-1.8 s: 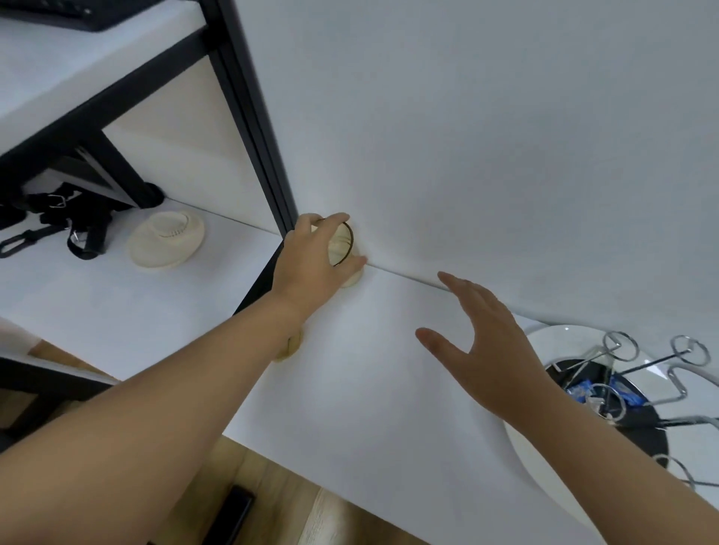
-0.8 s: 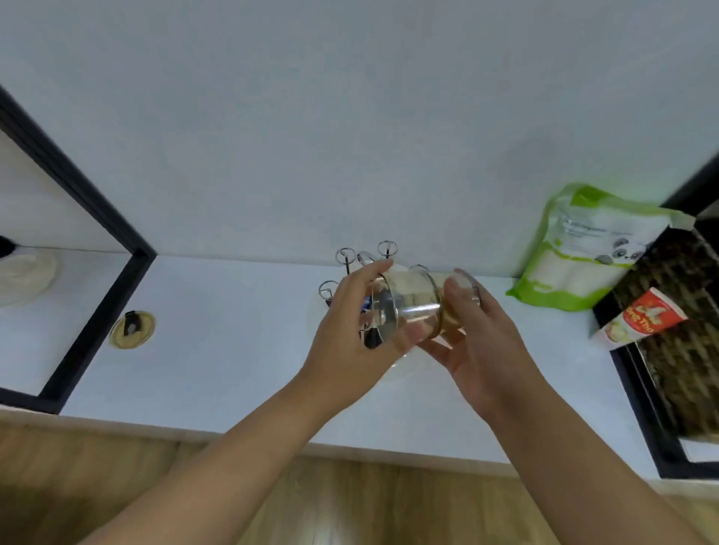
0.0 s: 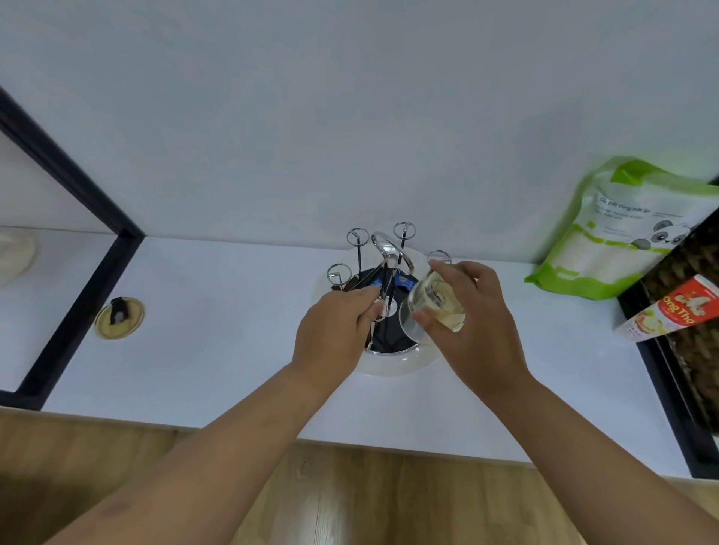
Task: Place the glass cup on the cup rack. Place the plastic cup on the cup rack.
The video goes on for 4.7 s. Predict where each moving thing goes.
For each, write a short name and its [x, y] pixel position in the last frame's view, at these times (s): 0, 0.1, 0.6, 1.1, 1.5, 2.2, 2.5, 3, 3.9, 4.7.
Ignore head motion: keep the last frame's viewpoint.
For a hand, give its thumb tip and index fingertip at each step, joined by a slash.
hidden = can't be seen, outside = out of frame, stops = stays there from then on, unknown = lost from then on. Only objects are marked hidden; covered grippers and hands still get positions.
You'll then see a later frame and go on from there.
clear tinted glass cup: [433, 307] [427, 310] [422, 317] [422, 315] [422, 316] [434, 303] stops
left hand: [376, 301]/[381, 297] [371, 300]/[377, 288] [366, 299]/[371, 284] [370, 307]/[376, 285] [340, 293]/[342, 273] [349, 298]/[347, 278] [347, 295]/[346, 275] [360, 239]/[361, 198] unknown
right hand: [421, 315]/[433, 266] [416, 320]/[427, 272] [407, 333]/[414, 288] [407, 330]/[419, 279] [422, 320]/[427, 276] [429, 312]/[436, 261] [426, 321]/[434, 267] [473, 296]/[498, 205] unknown

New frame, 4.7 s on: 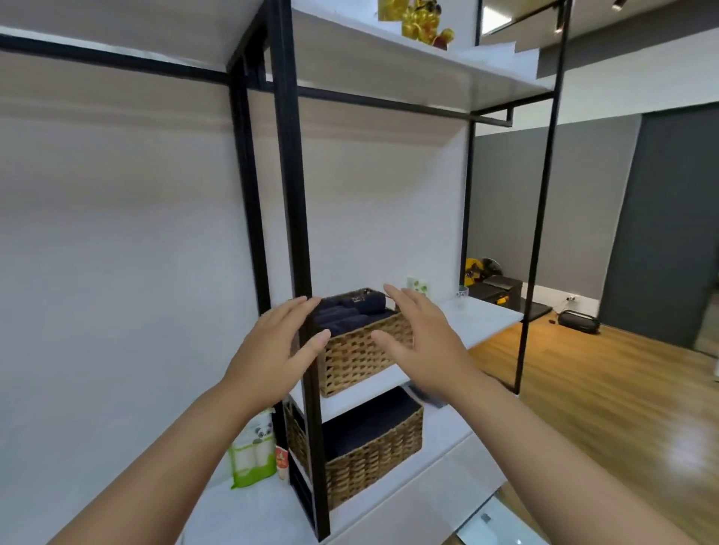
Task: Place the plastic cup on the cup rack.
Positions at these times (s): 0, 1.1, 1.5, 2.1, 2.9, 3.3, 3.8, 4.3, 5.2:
clear plastic cup with cartoon face: [462, 294] [462, 294] [462, 294] [462, 294] [467, 291] [482, 272] [486, 249] [436, 279] [188, 418]
left hand: [325, 329]/[318, 293] [488, 286]/[482, 272] [491, 287]/[481, 273] [488, 286]/[475, 274] [473, 295]/[465, 285] [490, 275]/[482, 263] [496, 244]/[483, 231] [466, 258]/[442, 242] [202, 444]/[139, 422]
right hand: [376, 328]/[387, 280] [516, 285]/[526, 264] [516, 285]/[523, 268] [506, 288]/[507, 274] [483, 289]/[484, 279] [493, 275]/[490, 271] [483, 254]/[469, 256] [442, 267]/[418, 278] [208, 381]/[198, 373]

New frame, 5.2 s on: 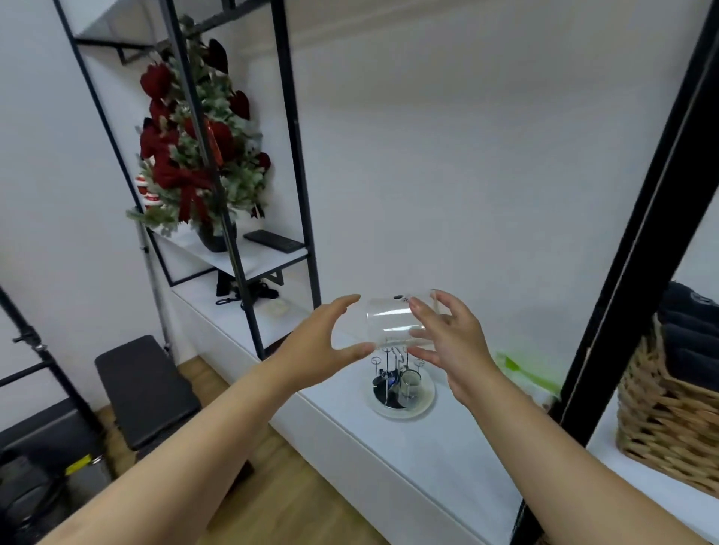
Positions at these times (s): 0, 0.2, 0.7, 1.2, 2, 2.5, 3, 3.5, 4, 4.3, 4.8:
clear plastic cup with cartoon face: [395, 319] [410, 301] [405, 315] [380, 335] [379, 367] [381, 369] [383, 374] [385, 381] [393, 385] [401, 384] [405, 383]
chrome cup rack with round base: [395, 388] [395, 388] [395, 388] [395, 388] [386, 375] [387, 374] [387, 375] [383, 372] [385, 373] stops
left hand: [375, 345]/[359, 293] [362, 331]/[346, 289] [367, 344]/[362, 306] [363, 334]/[371, 323] [362, 378]/[378, 364] [368, 380]/[383, 372] [368, 388]/[383, 382] [360, 396]/[373, 386] [366, 375]/[381, 358] [370, 383]/[383, 369] [379, 373]/[382, 357]
right hand: [412, 298]/[429, 288] [411, 285]/[428, 271] [402, 307]/[420, 294] [374, 335]/[392, 321] [371, 371]/[387, 354] [372, 373]/[387, 356] [371, 381]/[391, 360] [374, 388]/[392, 373] [387, 391]/[399, 372] [395, 393]/[404, 370] [398, 391]/[407, 366]

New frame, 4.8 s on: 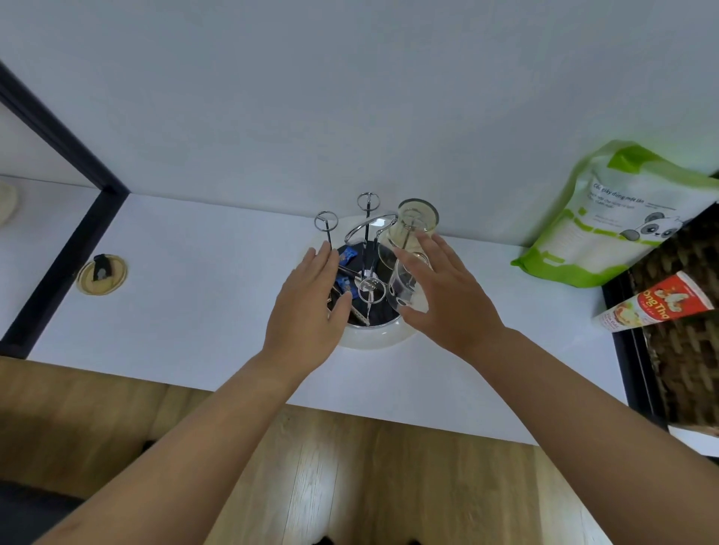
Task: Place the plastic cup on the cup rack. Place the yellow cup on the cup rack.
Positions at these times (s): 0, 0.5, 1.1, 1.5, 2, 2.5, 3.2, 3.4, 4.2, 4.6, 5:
left hand: [347, 292]/[332, 248] [331, 276]/[323, 237] unknown
right hand: [400, 306]/[398, 245] [402, 310]/[403, 231] unknown

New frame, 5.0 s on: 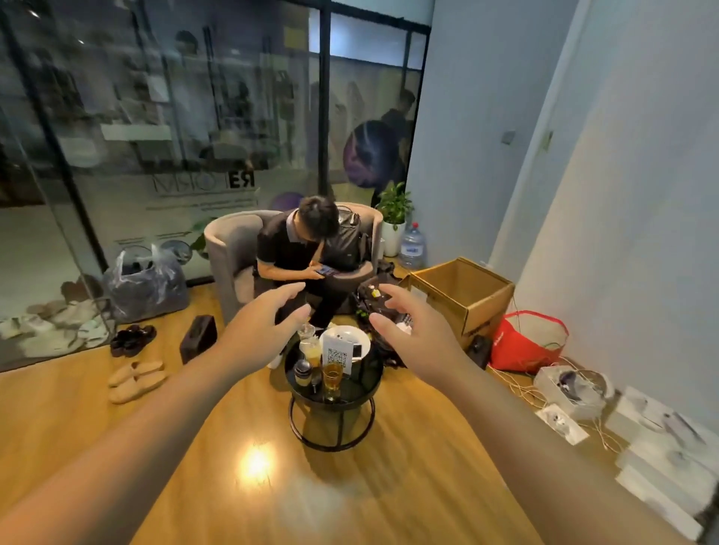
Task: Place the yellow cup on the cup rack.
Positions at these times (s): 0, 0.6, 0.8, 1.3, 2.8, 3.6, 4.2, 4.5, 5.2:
yellow cup with brown sleeve: [333, 381] [333, 381] [333, 381] [333, 381] [335, 349] [301, 244] [38, 385] hidden hidden
left hand: [307, 305]/[303, 280] [355, 280]/[348, 268] [360, 295]/[353, 284] [350, 354]/[338, 344] [345, 350]/[333, 336] [329, 239]/[302, 220] unknown
right hand: [373, 310]/[380, 280] [389, 285]/[389, 270] [385, 299]/[385, 286] [360, 346]/[361, 336] [345, 356]/[346, 340] [308, 263]/[294, 231] [136, 422]/outside unknown

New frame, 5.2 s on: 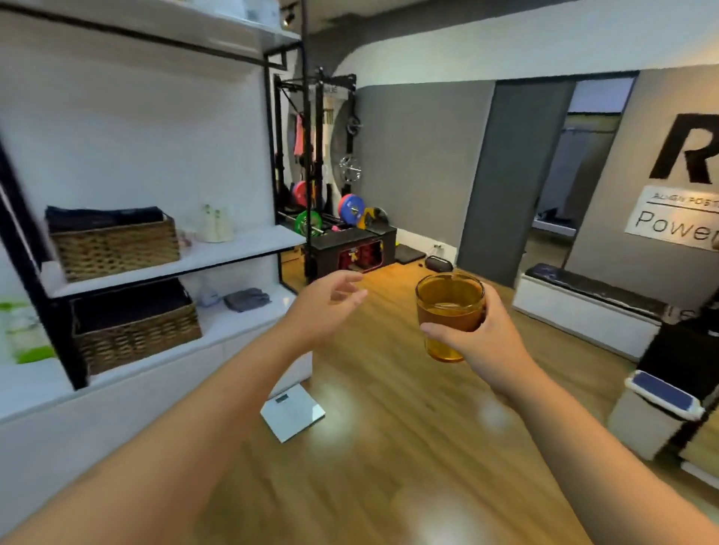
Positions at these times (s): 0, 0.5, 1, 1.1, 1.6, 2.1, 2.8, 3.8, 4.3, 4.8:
yellow cup with brown sleeve: [451, 316] [262, 252] [112, 218] [85, 216] outside outside outside outside outside outside
left hand: [366, 290]/[366, 276] [188, 246]/[189, 237] [57, 221]/[57, 213] [27, 222]/[26, 215] outside outside outside outside outside outside
right hand: [420, 327]/[456, 283] [240, 263]/[259, 231] [90, 222]/[112, 195] [63, 220]/[83, 194] outside outside outside outside outside outside

